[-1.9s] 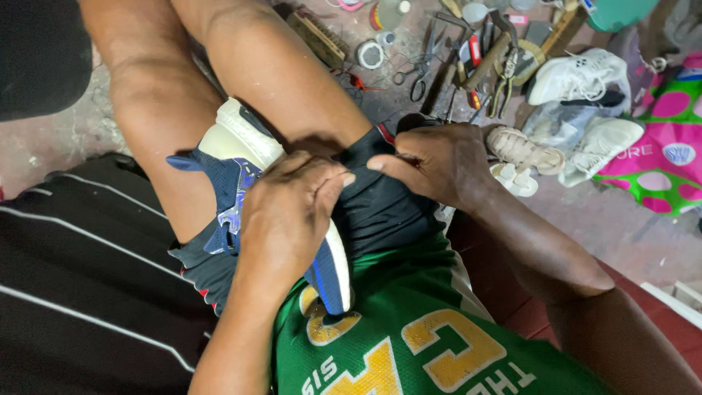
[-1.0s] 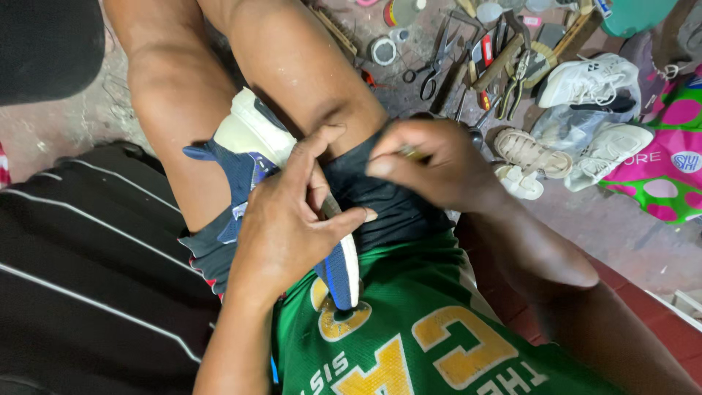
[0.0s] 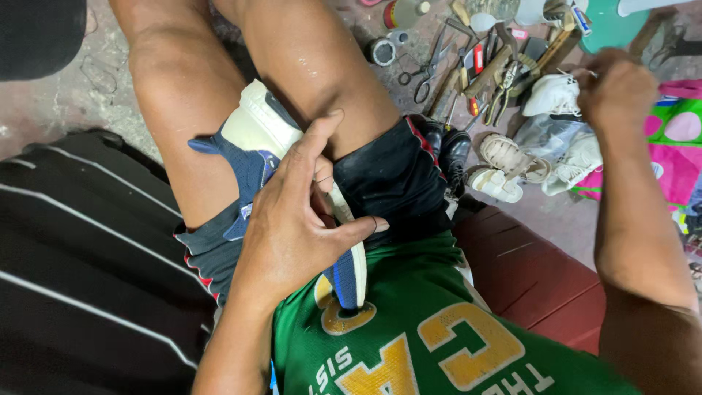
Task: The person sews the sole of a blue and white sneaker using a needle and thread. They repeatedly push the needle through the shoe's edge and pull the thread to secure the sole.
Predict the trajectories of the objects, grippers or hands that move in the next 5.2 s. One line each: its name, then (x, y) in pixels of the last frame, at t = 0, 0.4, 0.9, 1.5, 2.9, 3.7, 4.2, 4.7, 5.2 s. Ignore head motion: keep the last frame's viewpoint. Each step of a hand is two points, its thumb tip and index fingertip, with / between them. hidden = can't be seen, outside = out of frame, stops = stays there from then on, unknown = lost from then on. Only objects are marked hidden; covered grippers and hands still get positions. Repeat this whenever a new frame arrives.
blue and white sneaker: (291, 192) (298, 190) (299, 196) (299, 197) (303, 196) (309, 195) (308, 195) (278, 181) (264, 199)
sewing awl needle with yellowish handle: (397, 187) (402, 198) (402, 178) (358, 183) hidden (395, 172) (391, 122) (403, 144) (316, 229)
thin black thread: (326, 181) (380, 214) (271, 212) (174, 210) (216, 177) (228, 172) (282, 147) (334, 123) (383, 101)
left hand: (383, 233)/(327, 111) (386, 217)/(334, 101) (232, 189)/(239, 181) (120, 216)/(112, 244) (295, 199)/(289, 205) (300, 211)/(295, 198) (270, 208)/(283, 203) (258, 216)/(256, 176) (248, 238)/(240, 165)
right hand: (571, 73)/(580, 63) (406, 194)/(393, 173) (393, 195)/(378, 156) (329, 215)/(321, 164) (379, 206)/(369, 132) (386, 139)/(385, 162) (362, 143)/(374, 160) (404, 130)/(377, 147) (350, 226)/(321, 217)

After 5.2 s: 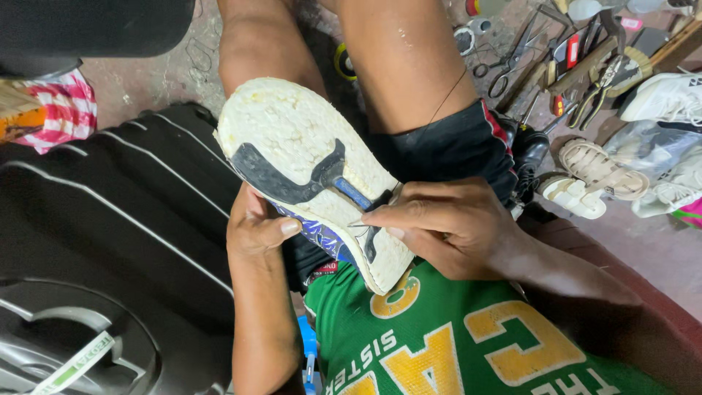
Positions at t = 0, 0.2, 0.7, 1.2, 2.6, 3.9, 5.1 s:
blue and white sneaker: (313, 187) (312, 186) (335, 178) (334, 181) (352, 165) (381, 179) (362, 177)
sewing awl needle with yellowish handle: (364, 224) (363, 226) (382, 191) hidden hidden hidden hidden
thin black thread: (448, 97) (448, 96) (441, 106) hidden hidden (260, 170) hidden
left hand: (294, 223)/(292, 150) (293, 224)/(293, 150) (325, 213)/(330, 169) (348, 209)/(350, 178) (345, 193)/(345, 154) (170, 183)/(184, 186) (302, 162)/(322, 161)
right hand: (398, 225)/(371, 212) (401, 227)/(368, 213) (418, 197)/(391, 183) (386, 185)/(373, 180) (404, 154)/(397, 156) (421, 164)/(418, 161) (411, 160)/(405, 163)

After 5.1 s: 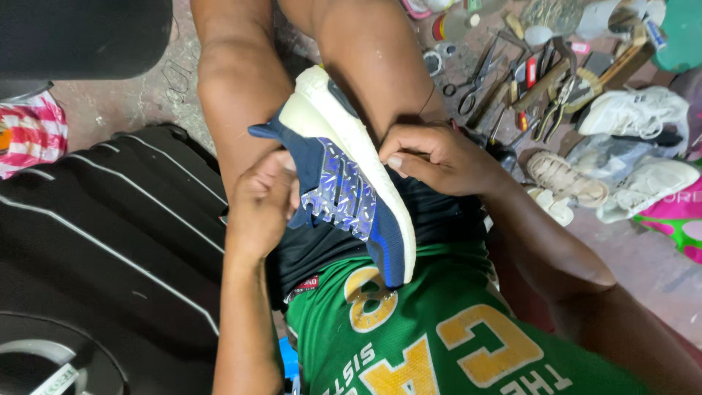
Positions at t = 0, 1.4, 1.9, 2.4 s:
blue and white sneaker: (346, 178) (360, 168) (349, 184) (361, 182)
left hand: (290, 164)/(308, 164) (324, 179)/(341, 166) (333, 187)/(342, 177) (320, 176)/(336, 165)
right hand: (390, 161)/(384, 165) (396, 159)/(384, 148) (382, 180)/(403, 168) (426, 152)/(462, 149)

